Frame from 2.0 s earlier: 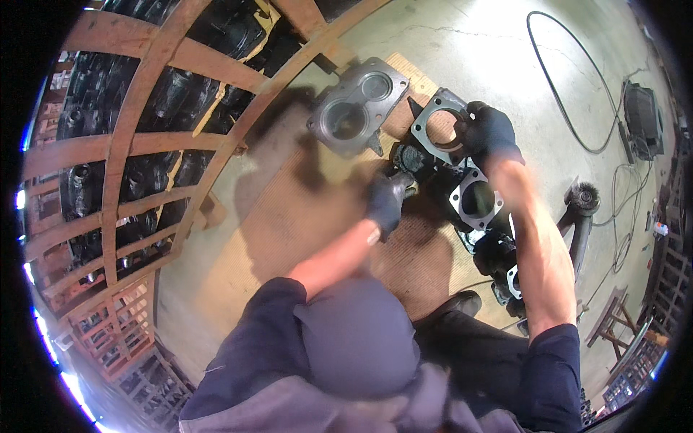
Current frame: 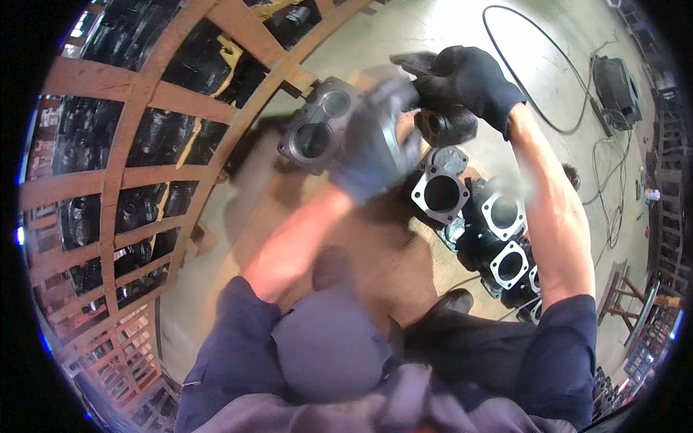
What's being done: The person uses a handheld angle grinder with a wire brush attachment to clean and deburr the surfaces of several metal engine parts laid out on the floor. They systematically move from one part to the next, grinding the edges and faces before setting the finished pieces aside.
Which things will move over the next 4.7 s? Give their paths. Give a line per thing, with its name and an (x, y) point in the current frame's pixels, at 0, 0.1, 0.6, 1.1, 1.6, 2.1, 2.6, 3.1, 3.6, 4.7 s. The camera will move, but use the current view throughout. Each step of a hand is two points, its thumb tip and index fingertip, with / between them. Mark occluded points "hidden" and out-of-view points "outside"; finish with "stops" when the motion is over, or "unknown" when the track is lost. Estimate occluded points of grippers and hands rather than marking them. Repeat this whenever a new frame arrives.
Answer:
black metal engine casting: (439, 103) (435, 102) (447, 139) (464, 124) (363, 120) (367, 135) (379, 150) stops
black metal engine casting: (441, 192) (441, 192) (441, 192) (441, 192) (441, 192) (436, 193) (437, 198) (427, 232) (424, 225) (404, 208)
left hand: (417, 129)/(413, 92) (407, 90)/(416, 57) (419, 138)/(434, 123) (450, 155)/(443, 138) (397, 146)/(389, 135) (394, 157)/(392, 143) (395, 216)/(391, 210) (395, 244)/(389, 234) (406, 217)/(395, 211) (382, 228)/(382, 222)
right hand: (416, 82)/(432, 73) (415, 92)/(428, 78) (437, 124)/(441, 120) (462, 103)/(467, 106) (412, 116)/(412, 111) (431, 188)/(431, 180) (438, 185)/(440, 176) (432, 202)/(426, 193) (445, 199)/(442, 183) (426, 173)/(420, 160)

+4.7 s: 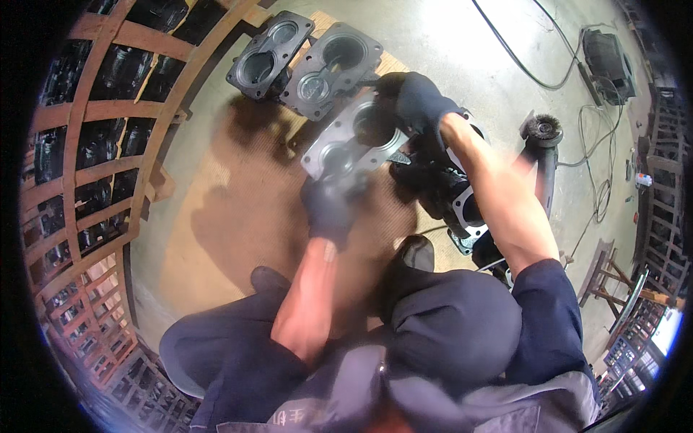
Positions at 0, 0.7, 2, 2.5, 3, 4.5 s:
black metal engine casting: (355, 137) (305, 167) stops
black metal engine casting: (439, 162) (431, 158) (458, 124) (430, 102) (449, 88) (425, 91)
black metal engine casting: (467, 211) (467, 211) (467, 211) (467, 211) (467, 211) (462, 168)
left hand: (332, 160)/(335, 156) (259, 179)/(241, 177) (436, 157)/(428, 146) (480, 108)/(459, 93) (462, 126)/(455, 84) (421, 155)/(415, 133)
right hand: (380, 100)/(376, 89) (428, 150)/(437, 121) (480, 94)/(474, 84) (449, 91)/(441, 82) (477, 95)/(469, 86) (433, 169)/(441, 163)

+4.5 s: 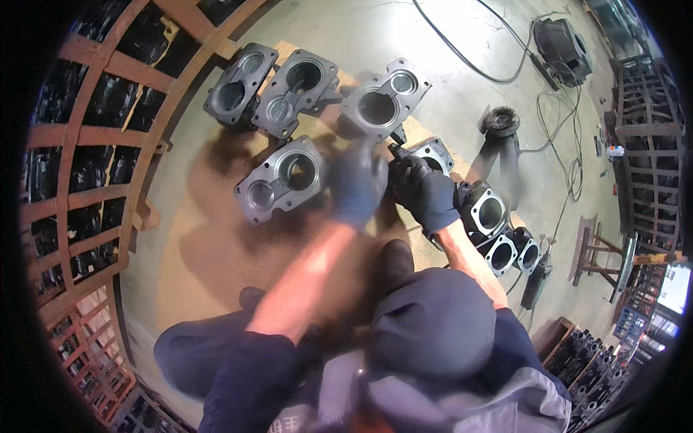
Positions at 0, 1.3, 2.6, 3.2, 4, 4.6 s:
black metal engine casting: (426, 166) (387, 202) (385, 195) (391, 202) stops
black metal engine casting: (484, 211) (484, 211) (484, 211) (484, 211) (484, 211) (465, 200)
angle grinder with wire brush: (504, 146) (504, 146) (504, 146) (514, 165) (516, 162) (541, 186)
left hand: (385, 159)/(377, 140) (425, 185)/(423, 188) (421, 216)/(420, 188) (420, 208)/(417, 182) (449, 227)/(461, 202) (476, 219)/(473, 215)
right hand: (398, 170)/(405, 164) (430, 160)/(432, 157) (469, 245)/(488, 250) (548, 292)/(549, 294) (597, 237)/(603, 233) (498, 262)/(500, 255)

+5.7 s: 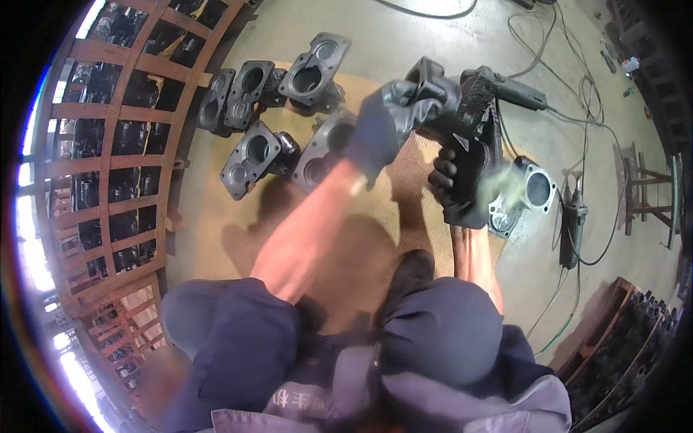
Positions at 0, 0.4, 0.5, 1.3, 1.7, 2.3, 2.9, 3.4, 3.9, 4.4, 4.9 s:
black metal engine casting: (457, 114) (445, 119) (449, 115) (420, 136) stops
black metal engine casting: (502, 206) (502, 206) (502, 206) (502, 206) (482, 176) (463, 196) (468, 210) (481, 182) (454, 215) (454, 195) (459, 199)
left hand: (435, 105)/(430, 95) (410, 103)/(424, 105) (404, 100)/(419, 101) (403, 157)/(398, 129) (472, 218)/(463, 202) (460, 222)/(463, 209) (440, 224)/(443, 218) (445, 201)/(446, 195) (448, 221)/(443, 214) (452, 202)/(448, 198) (432, 208)/(425, 201)
right hand: (478, 144)/(453, 138) (471, 132)/(467, 132) (470, 124)/(470, 126) (460, 140)/(469, 133) (487, 177)/(491, 175) (482, 197)/(486, 183) (482, 190)/(484, 184) (486, 192)/(495, 183) (475, 222)/(486, 211) (509, 184)/(514, 184) (517, 170)/(534, 181)

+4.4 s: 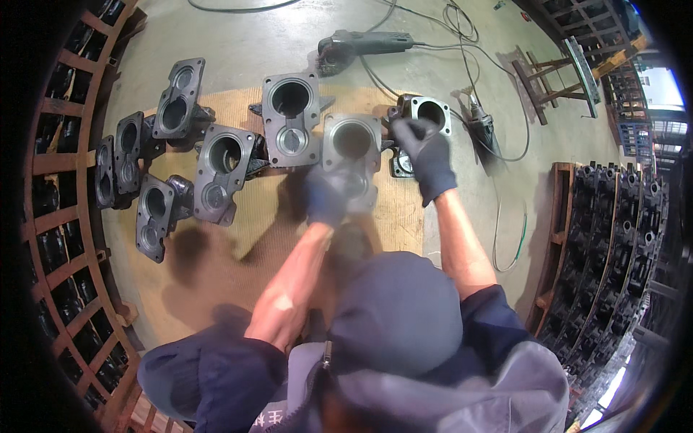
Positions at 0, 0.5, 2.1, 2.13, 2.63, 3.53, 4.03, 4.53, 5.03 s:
black metal engine casting: (422, 121) (422, 125) (429, 161) stops
angle grinder with wire brush: (364, 45) (364, 45) (364, 45) (364, 45) (364, 45) (355, 56) (359, 16) (625, 65) (514, 175)
left hand: (353, 168)/(348, 166) (336, 181)/(327, 179) (422, 166)/(408, 133) (421, 167)/(407, 134) (406, 123)/(403, 114) (166, 88)/(166, 73) (161, 70)/(164, 51) (389, 28)/(400, 6) (486, 247)/(480, 197)
right hand: (399, 125)/(406, 123) (405, 111)/(426, 114) (444, 163)/(436, 162) (444, 163)/(437, 162) (455, 88)/(459, 80) (371, 68)/(379, 57) (395, 35)/(408, 23) (613, 106)/(631, 93) (505, 167)/(498, 151)

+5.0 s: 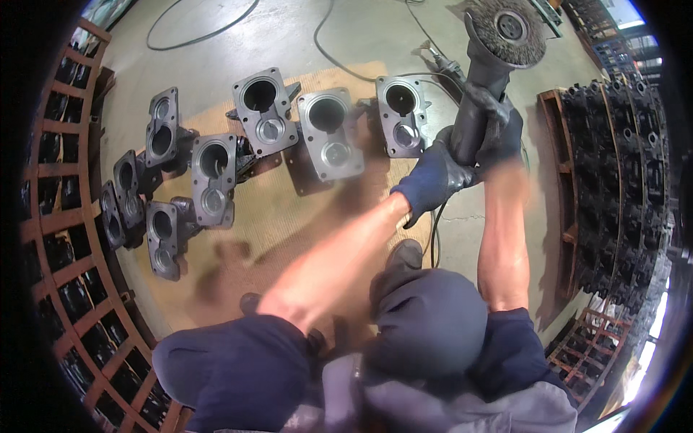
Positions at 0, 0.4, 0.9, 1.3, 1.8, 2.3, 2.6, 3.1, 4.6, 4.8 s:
angle grinder with wire brush: (484, 87) (491, 132) (484, 136) (481, 133) (477, 129) (460, 157) (448, 167) (448, 161) (431, 135) (438, 98)
left hand: (489, 174)/(470, 130) (490, 224)/(489, 201) (494, 205)/(469, 181) (498, 216)/(478, 197) (488, 209)/(481, 195) (501, 237)/(497, 217) (492, 239)/(488, 214) (487, 223)/(492, 206) (491, 208)/(490, 195) (486, 159)/(486, 155)
right hand: (479, 89)/(470, 80) (517, 119)/(482, 109) (500, 139)/(479, 134) (490, 144)/(479, 148) (493, 132)/(478, 138) (461, 185)/(460, 172) (447, 196)/(449, 177) (451, 189)/(458, 170) (438, 164)/(443, 145) (437, 124)/(441, 105)

